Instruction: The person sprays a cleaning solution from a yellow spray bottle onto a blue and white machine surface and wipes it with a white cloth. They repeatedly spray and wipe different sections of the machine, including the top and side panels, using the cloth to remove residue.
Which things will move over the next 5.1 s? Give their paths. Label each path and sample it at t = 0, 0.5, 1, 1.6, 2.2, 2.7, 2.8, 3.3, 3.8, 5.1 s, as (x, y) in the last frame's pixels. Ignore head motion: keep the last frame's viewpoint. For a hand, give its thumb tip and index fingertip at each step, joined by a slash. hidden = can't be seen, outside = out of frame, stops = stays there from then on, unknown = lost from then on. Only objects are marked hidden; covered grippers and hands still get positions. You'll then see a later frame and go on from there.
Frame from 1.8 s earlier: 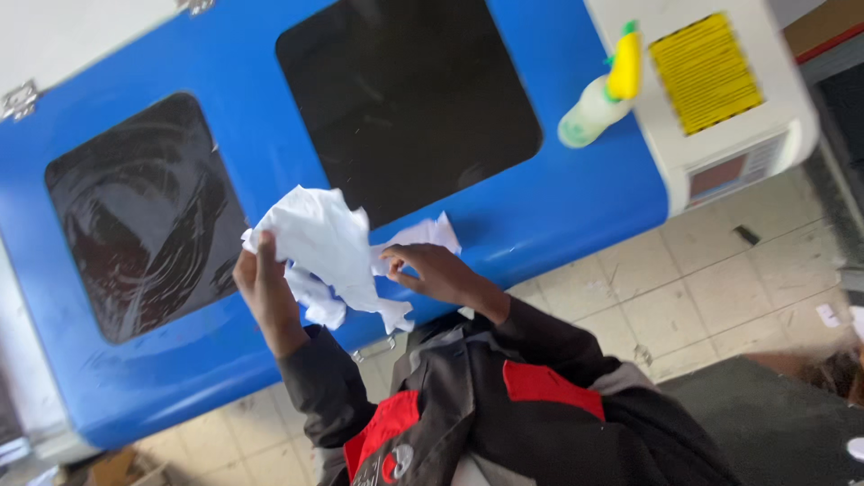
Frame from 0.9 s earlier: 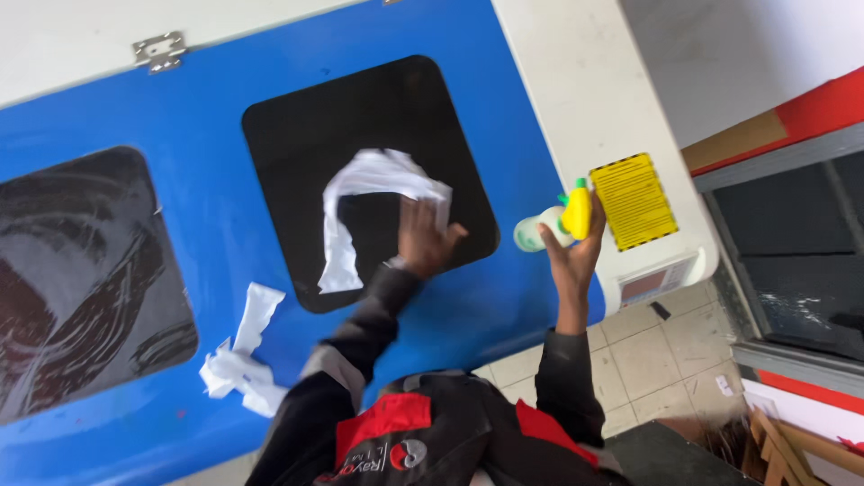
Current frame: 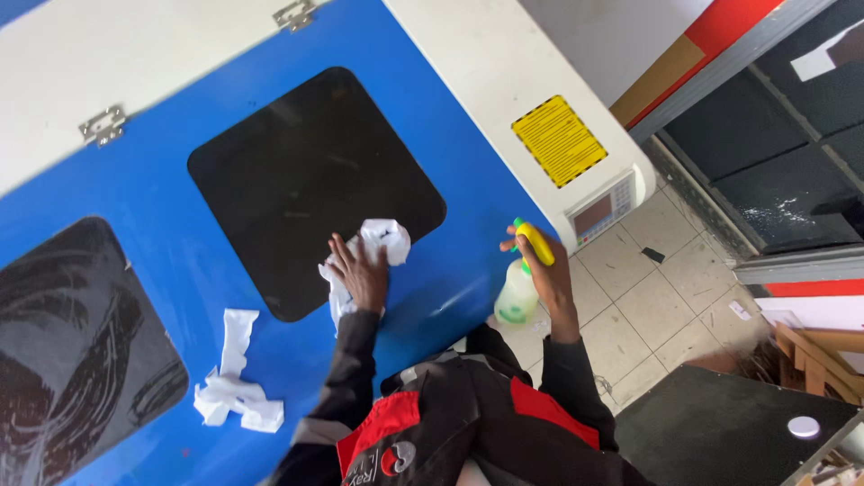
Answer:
white wiping cloth: (365, 257) (454, 184) (469, 175) (452, 191) (450, 170) (455, 187) (449, 189) (445, 193) (450, 194) (439, 183)
spray bottle with yellow head: (522, 277) (599, 271) (586, 256) (574, 253) (559, 221) (552, 244) (549, 243) (539, 248) stops
left hand: (387, 246)/(361, 236) (452, 189)/(419, 164) (509, 193)/(472, 155) (438, 187)/(449, 172) (419, 170)/(433, 147) (442, 172)/(450, 158) (434, 175)/(439, 161) (456, 196)/(435, 160) (475, 185)/(436, 173) (428, 179)/(424, 171)
right hand: (521, 241)/(509, 234) (591, 236)/(582, 259) (559, 233)/(560, 255) (551, 231)/(547, 239) (526, 200)/(536, 219) (537, 221)/(538, 245) (528, 229)/(519, 229) (516, 239)/(510, 234) (511, 242)/(511, 244) (509, 232)/(503, 243)

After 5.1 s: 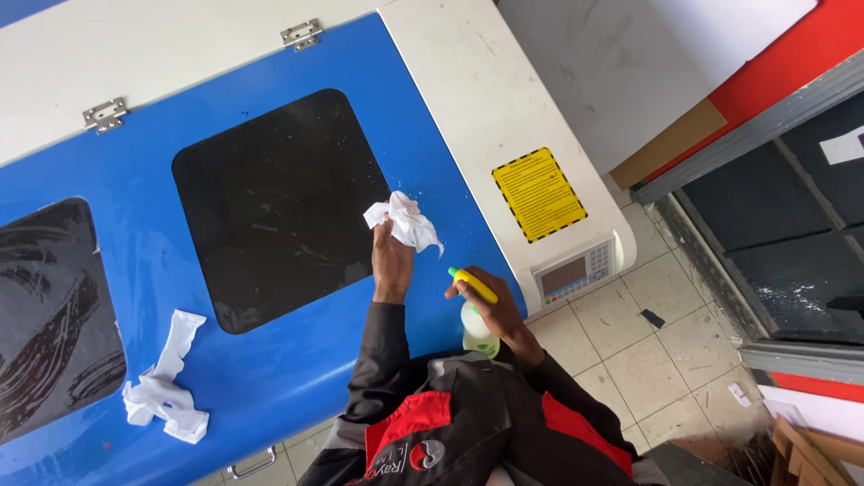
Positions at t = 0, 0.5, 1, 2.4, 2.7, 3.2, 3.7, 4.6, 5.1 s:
white wiping cloth: (404, 221) (417, 228) (409, 240) (396, 203) (396, 213) (424, 228) (383, 206) (401, 209) (407, 222)
spray bottle with yellow head: (478, 313) (481, 303) (476, 302) (460, 270) (459, 270) (458, 268) (459, 270) (462, 278) (462, 280)
left hand: (391, 216)/(392, 207) (405, 218)/(401, 210) (383, 228)/(409, 216) (408, 221)/(408, 180) (372, 202)/(400, 191) (407, 228)/(456, 209) (377, 195)/(374, 171) (381, 199)/(405, 189) (401, 204)/(397, 187)
right hand: (456, 286)/(452, 295) (451, 277)/(456, 293) (451, 279)/(461, 296) (432, 256)/(440, 264) (434, 264)/(439, 268) (431, 264)/(440, 250) (437, 268)/(436, 246) (450, 266)/(453, 280) (441, 271)/(449, 285)

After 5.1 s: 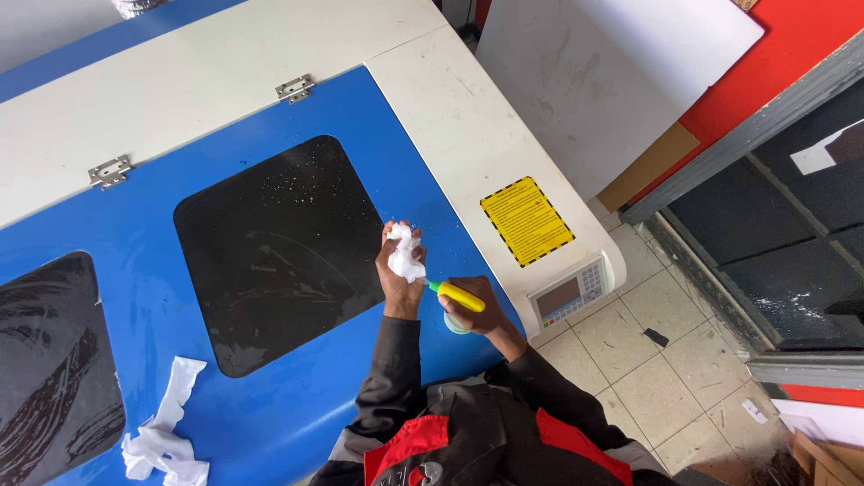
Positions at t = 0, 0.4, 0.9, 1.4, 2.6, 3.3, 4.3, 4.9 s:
white wiping cloth: (402, 252) (409, 243) (407, 256) (413, 252) (406, 273) (419, 241) (290, 337) (444, 281)
spray bottle with yellow head: (459, 305) (451, 302) (449, 303) (452, 303) (457, 304) (450, 302) (354, 298) (365, 306)
left hand: (395, 236)/(391, 220) (388, 230)/(402, 220) (395, 252)/(392, 245) (380, 244)/(401, 237) (394, 248)/(413, 233) (393, 218)/(415, 221) (274, 345)/(282, 325) (420, 269)/(436, 273)
right hand: (438, 297)/(447, 311) (432, 299)/(430, 296) (430, 303)/(431, 303) (429, 294)/(436, 305) (432, 296)/(441, 305) (430, 295)/(435, 301) (333, 330)/(336, 275) (471, 274)/(472, 293)

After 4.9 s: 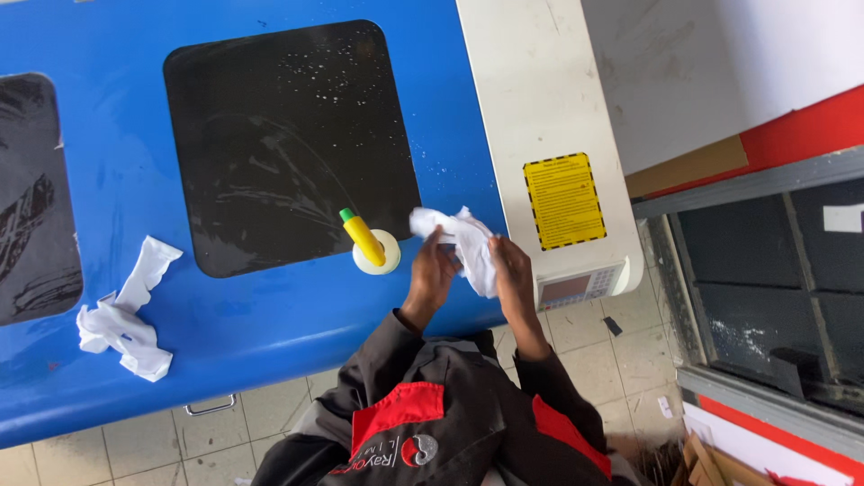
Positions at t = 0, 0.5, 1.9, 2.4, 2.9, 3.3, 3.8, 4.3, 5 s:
white wiping cloth: (462, 243) (398, 191) (345, 19) (388, 126) (197, 56) (113, 5) outside outside outside
left hand: (442, 224)/(457, 233) (448, 276)/(442, 264) (217, 104)/(185, 68) (214, 105)/(184, 72) (219, 107)/(164, 68) (217, 104)/(174, 72) (213, 106)/(173, 76) (216, 109)/(179, 76) (203, 106)/(176, 78)
right hand: (493, 243)/(485, 262) (417, 210)/(414, 183) (325, 19)/outside (378, 130)/(358, 103) (169, 72)/(147, 27) (61, 12)/outside outside outside outside

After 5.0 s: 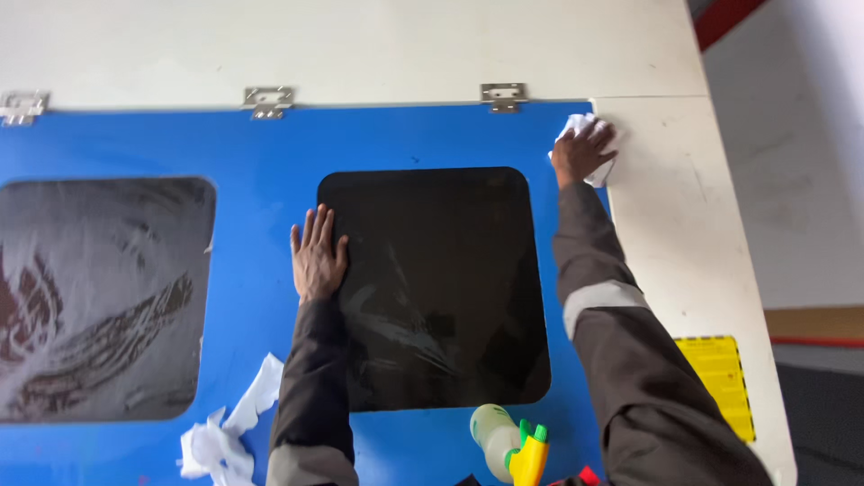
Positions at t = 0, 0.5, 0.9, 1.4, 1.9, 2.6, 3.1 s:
white wiping cloth: (586, 146) (417, 339) (431, 160) (269, 142) (225, 220) (506, 304) (457, 380)
spray bottle with yellow head: (508, 444) (508, 444) (508, 444) (508, 444) (508, 444) (508, 444) (408, 393)
left hand: (355, 233)/(337, 203) (347, 229)/(335, 200) (355, 230)/(327, 197) (337, 223)/(283, 218) (329, 234)/(303, 216) (314, 260)/(309, 257) (411, 365)/(403, 355)
right hand: (563, 118)/(598, 100) (413, 372)/(389, 356) (394, 153)/(419, 113) (222, 162)/(222, 116) (202, 159)/(182, 176) (485, 318)/(476, 287) (427, 418)/(416, 395)

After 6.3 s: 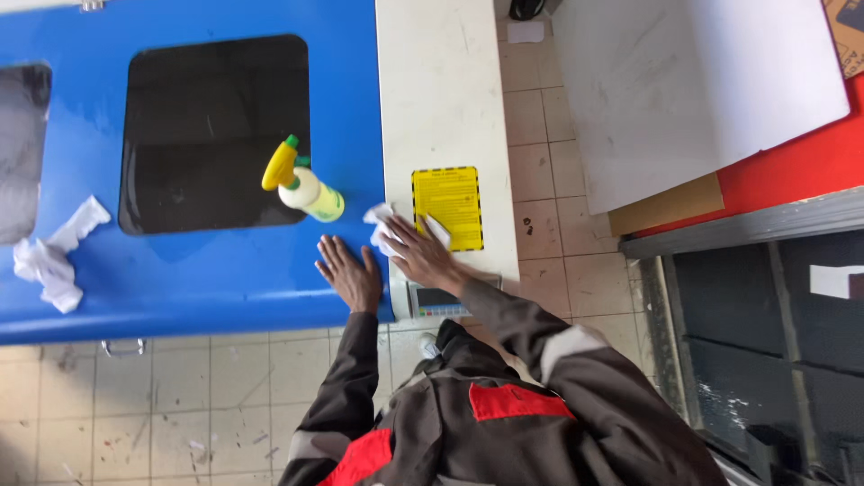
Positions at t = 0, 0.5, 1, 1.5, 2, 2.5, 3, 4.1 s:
white wiping cloth: (402, 231) (440, 193) (402, 235) (355, 274) (400, 188) (335, 22) (446, 80) outside
left hand: (368, 244)/(332, 232) (424, 253)/(414, 220) (436, 218)/(389, 218) (312, 266)/(276, 272) (442, 163)/(398, 179) outside (458, 97)/(431, 90) outside
right hand: (383, 255)/(371, 229) (409, 200)/(418, 163) (422, 253)/(409, 219) (449, 262)/(429, 237) (431, 182)/(416, 172) (444, 97)/(435, 88) (432, 60)/(426, 50) outside

